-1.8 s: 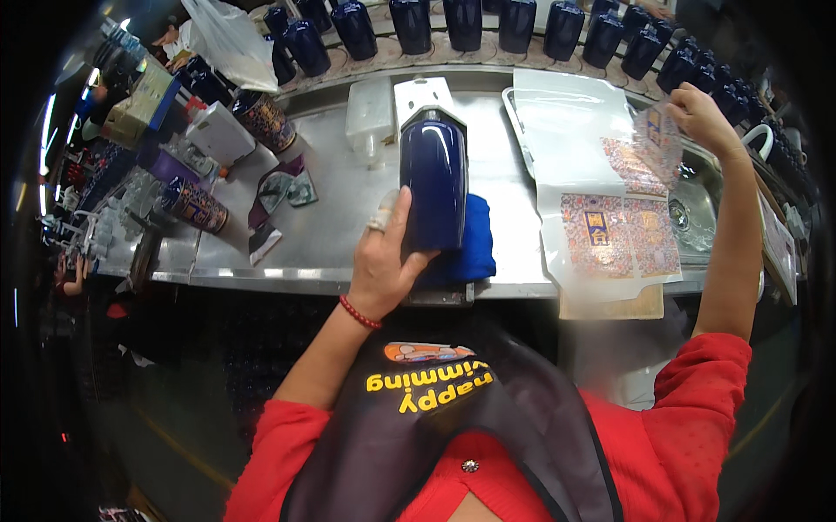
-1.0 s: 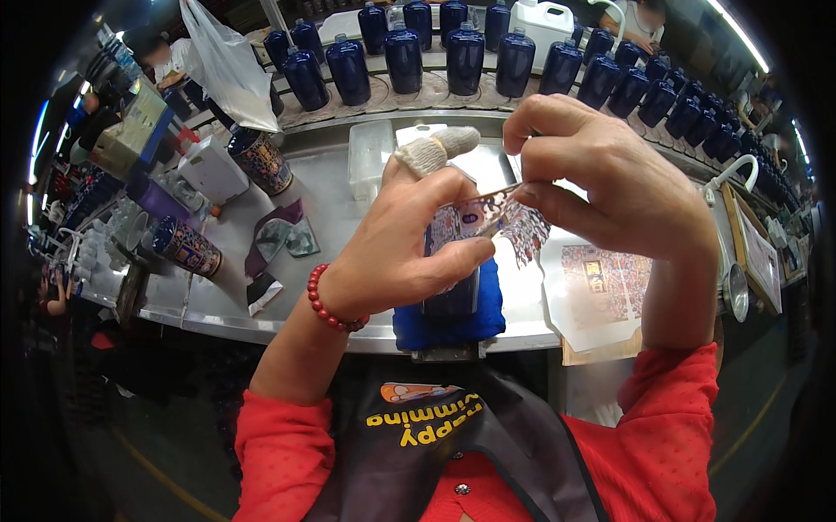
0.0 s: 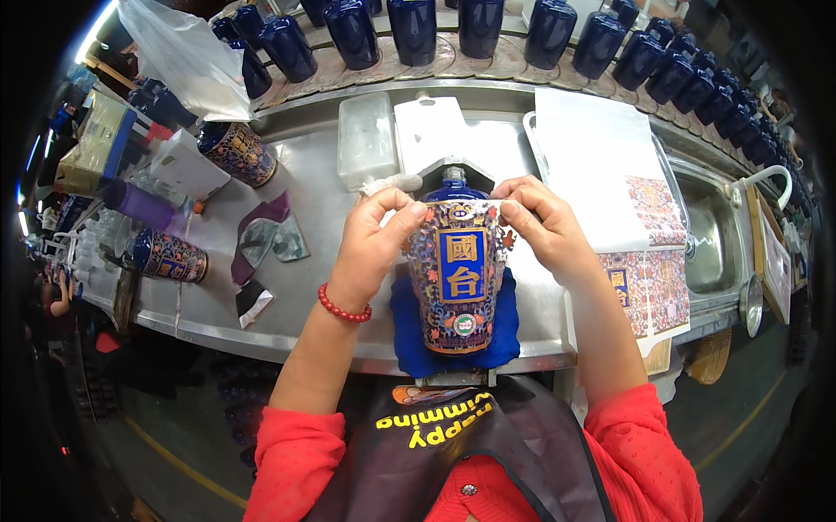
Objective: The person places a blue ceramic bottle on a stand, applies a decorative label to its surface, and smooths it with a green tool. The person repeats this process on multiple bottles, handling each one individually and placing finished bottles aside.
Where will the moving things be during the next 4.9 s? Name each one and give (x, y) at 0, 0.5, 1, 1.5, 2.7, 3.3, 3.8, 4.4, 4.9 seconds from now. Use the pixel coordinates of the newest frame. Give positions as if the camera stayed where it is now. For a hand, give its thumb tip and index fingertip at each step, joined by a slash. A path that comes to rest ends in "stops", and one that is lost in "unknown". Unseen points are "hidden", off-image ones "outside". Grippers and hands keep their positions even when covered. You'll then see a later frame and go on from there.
left hand: (421, 207)/(423, 221) (402, 198)/(402, 195) (456, 294)/(428, 211) (452, 315)/(423, 210) (449, 321)/(419, 210) (441, 323)/(416, 208) (441, 335)/(431, 216) (440, 336)/(424, 212) (442, 337)/(430, 225)
right hand: (499, 207)/(504, 223) (511, 208)/(512, 187) (477, 293)/(488, 220) (481, 323)/(490, 219) (481, 325)/(496, 208) (489, 328)/(494, 207) (487, 344)/(489, 212) stops

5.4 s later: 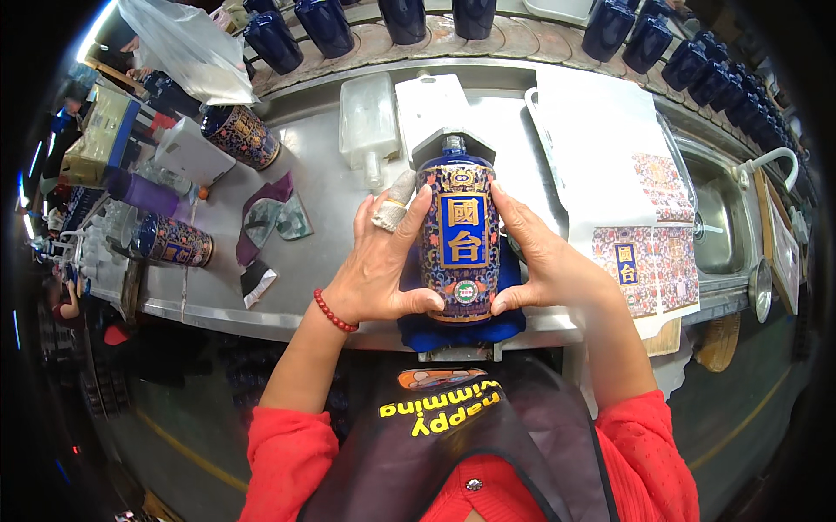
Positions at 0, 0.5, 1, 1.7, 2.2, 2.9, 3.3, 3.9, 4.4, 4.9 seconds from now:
green squeegee card: hidden hidden (464, 228) (518, 229) (433, 156) (483, 315) (487, 260) (503, 218) (498, 205) (482, 210)
left hand: (444, 313)/(428, 191) (451, 307)/(426, 182) (452, 305)/(424, 179) (449, 320)/(421, 190) (400, 224)/(383, 148) (420, 293)/(390, 210) (419, 278)/(394, 198) (448, 271)/(440, 189) (450, 227)/(437, 161) (449, 269)/(417, 178)
right hand: (491, 314)/(490, 186) (495, 293)/(488, 176) (469, 232)/(480, 229) (505, 219)/(515, 210) (461, 165)/(461, 153) (486, 319)/(488, 309) (485, 292)/(484, 278) (504, 195)/(501, 197) (515, 214)/(497, 166) (516, 230)/(502, 175)

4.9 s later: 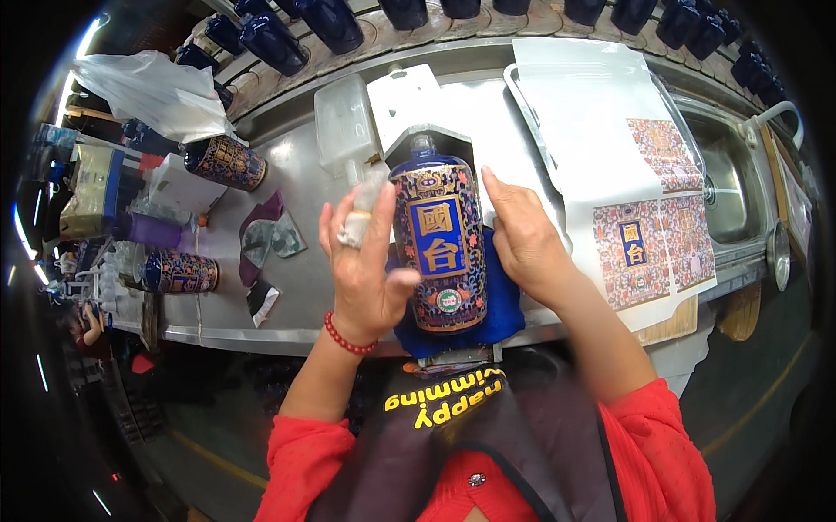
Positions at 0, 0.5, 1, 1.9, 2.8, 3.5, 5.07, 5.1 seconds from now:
green squeegee card: (461, 211) (436, 223) (464, 354) (520, 301) (513, 301) stops
left hand: (426, 281)/(388, 186) (461, 319)/(395, 244) (467, 321)/(396, 240) (429, 314)/(402, 233) (442, 313)/(436, 277) (442, 318)/(433, 268) (491, 280)/(431, 161) (490, 283)/(430, 162)
right hand: (508, 222)/(484, 166) (439, 202)/(436, 184) (489, 356)/(469, 358) (515, 290)/(518, 276) (507, 288)/(510, 277) (503, 287)/(508, 279) (500, 294)/(506, 282) (500, 294)/(506, 282)

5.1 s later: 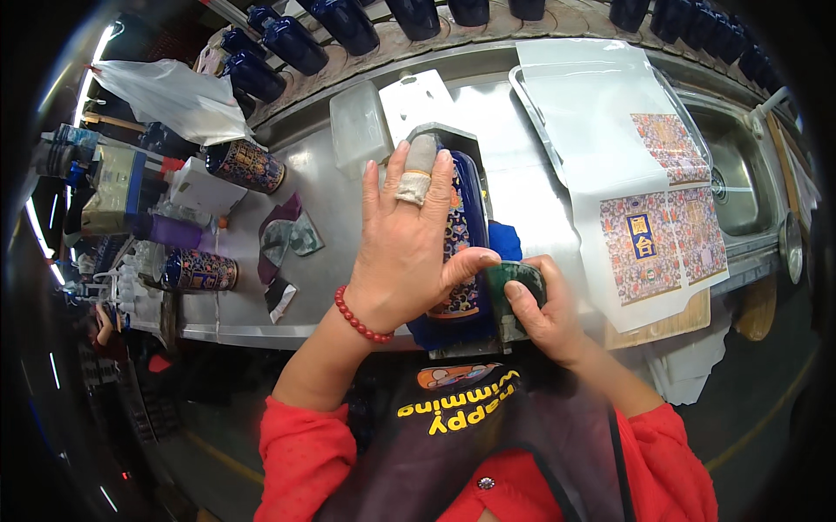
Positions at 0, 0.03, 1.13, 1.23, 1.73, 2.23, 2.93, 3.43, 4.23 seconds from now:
ornate floral decal label: (452, 239) (453, 239) (435, 230) (436, 238) stops
green squeegee card: (515, 290) (515, 291) (521, 279) (519, 284) (468, 310) (490, 291) (488, 187) (512, 179) (522, 183)
left hand: (496, 269)/(437, 156) (495, 271)/(436, 157) (513, 373)/(491, 286) (485, 346)/(449, 272) (457, 307)/(397, 248) (464, 304)/(405, 242) (463, 327)/(424, 237) (417, 227)/(415, 157) (426, 245)/(428, 174)
right hand: (508, 285)/(515, 274) (508, 286)/(514, 275) (512, 277)/(515, 267) (515, 275)/(516, 267) (500, 317)/(481, 313) (491, 305)/(485, 283) (477, 167)/(480, 167) (501, 155)/(499, 154) (510, 156)/(512, 160)

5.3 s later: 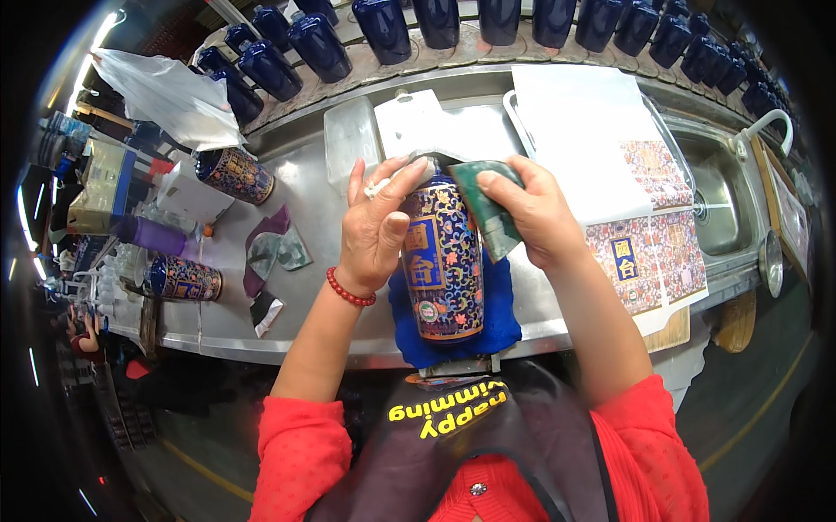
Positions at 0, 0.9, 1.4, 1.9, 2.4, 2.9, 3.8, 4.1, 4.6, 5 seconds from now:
green squeegee card: (490, 204) (517, 198) hidden hidden hidden hidden (503, 209) stops
left hand: (405, 216)/(419, 164) (425, 255)/(421, 182) (476, 345)/(440, 254) (430, 313)/(401, 224) (454, 262)/(434, 191) (448, 251)/(430, 190) (427, 194)/(445, 184) (427, 188)/(432, 177) (439, 191)/(433, 177) (423, 180)/(416, 174)
right hand: (483, 176)/(474, 178) (513, 182)/(508, 163) (505, 215)/(465, 184) (503, 214)/(470, 176) (494, 232)/(468, 189) (495, 233)/(468, 187) (503, 189)/(498, 172) (495, 183)/(488, 172) (483, 183)/(474, 177) (489, 187)/(480, 181)

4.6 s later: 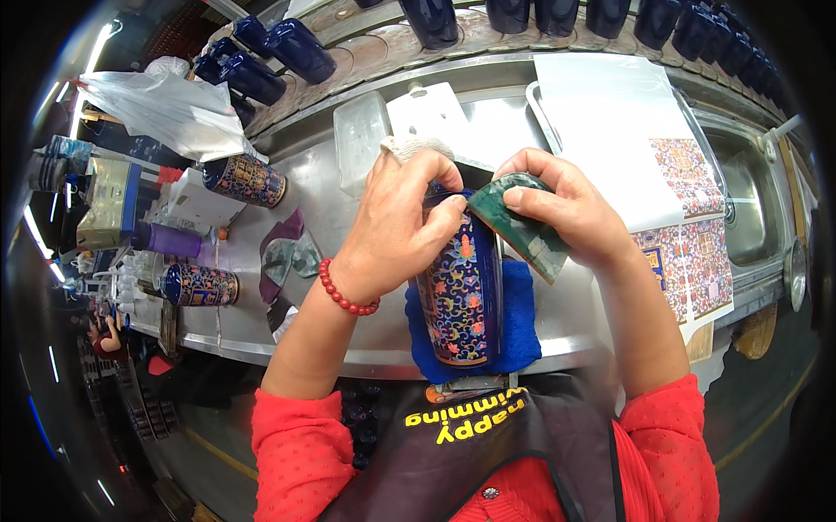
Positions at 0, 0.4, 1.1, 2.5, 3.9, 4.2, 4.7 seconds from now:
ornate floral decal label: (453, 282) (450, 281) (453, 283) (449, 282) (470, 278) stops
green squeegee card: (520, 223) (523, 227) (521, 231) (519, 238) (501, 268) (531, 257) (537, 255)
left hand: (456, 206)/(449, 190) (438, 194)/(430, 186) (455, 204)/(441, 189) (477, 373)/(428, 290) (484, 343)/(457, 284) (474, 326)/(435, 223) (464, 288)/(432, 203)
right hand: (505, 197)/(495, 187) (512, 200)/(502, 191) (513, 200)/(501, 191) (516, 221)/(517, 202) (506, 273)/(508, 261) (528, 234)/(533, 229) (532, 228)/(535, 229)

